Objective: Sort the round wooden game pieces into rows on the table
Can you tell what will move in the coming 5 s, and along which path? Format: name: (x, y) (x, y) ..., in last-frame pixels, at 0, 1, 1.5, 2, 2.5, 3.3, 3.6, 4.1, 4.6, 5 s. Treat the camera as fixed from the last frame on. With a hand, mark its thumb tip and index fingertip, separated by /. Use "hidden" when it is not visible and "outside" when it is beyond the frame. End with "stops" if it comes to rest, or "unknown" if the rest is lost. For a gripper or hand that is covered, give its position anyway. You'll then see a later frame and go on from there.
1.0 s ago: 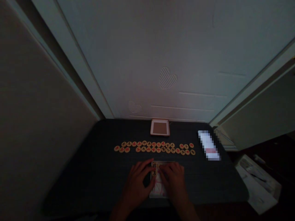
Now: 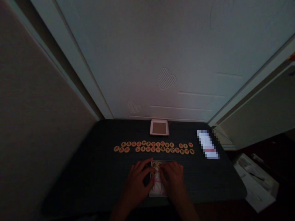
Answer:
left hand: (152, 176)/(157, 172) (152, 175)/(154, 166) (151, 173)/(154, 166) (151, 172)/(154, 167) (150, 172)/(153, 167) (129, 159)/(131, 153) (135, 154)/(136, 149) (156, 150)/(158, 148) (164, 151)/(165, 151) (163, 151)/(165, 151)
right hand: (162, 170)/(160, 169) (178, 168)/(176, 167) stops

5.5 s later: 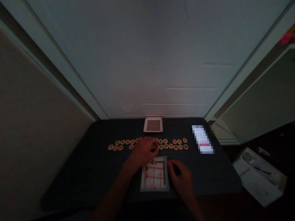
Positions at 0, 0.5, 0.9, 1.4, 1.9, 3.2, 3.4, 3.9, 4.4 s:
round wooden game piece: (156, 147) (160, 163) (160, 167) (158, 168) (156, 168) (154, 169) (155, 170) (155, 170) (154, 167)
left hand: (156, 149)/(158, 146) (162, 168)/(166, 161) (161, 170)/(161, 167) (157, 167)/(154, 167) (155, 169)/(156, 166) (156, 173)/(155, 169) (154, 171)/(154, 170) (152, 171)/(155, 168) (149, 170)/(152, 167)
right hand: (171, 165)/(167, 164) (166, 166)/(163, 165) (163, 168)/(161, 167) (158, 174)/(158, 167) (159, 176)/(155, 167) (158, 176)/(155, 169) (156, 178)/(154, 170) (157, 177)/(154, 169) (161, 173)/(157, 171)

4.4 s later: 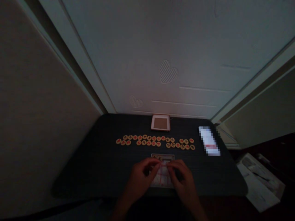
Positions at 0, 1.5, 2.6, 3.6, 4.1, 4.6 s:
left hand: (159, 166)/(161, 164) (153, 170)/(156, 161) (153, 171)/(160, 164) (153, 171)/(158, 162) (151, 171)/(156, 162) (150, 170)/(156, 162)
right hand: (170, 170)/(167, 168) (170, 163)/(168, 161) (167, 162)/(164, 161) (169, 152)/(167, 147) (168, 148)/(164, 149) (165, 149)/(164, 148)

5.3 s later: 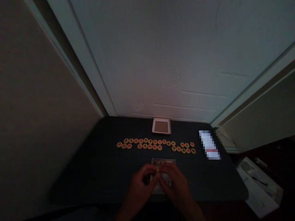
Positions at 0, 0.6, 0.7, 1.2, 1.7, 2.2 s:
round wooden game piece: (158, 170) (167, 168) (168, 169) (171, 170) (170, 168) (173, 170)
left hand: (159, 173)/(158, 172) (169, 170)/(168, 169) (168, 170)/(169, 167) (170, 168)/(171, 168) (173, 169)/(172, 168) (171, 170)/(174, 167)
right hand: (161, 178)/(158, 171) (169, 175)/(167, 169) (169, 175)/(167, 167) (171, 175)/(168, 167) (172, 174)/(170, 168) (174, 173)/(171, 168)

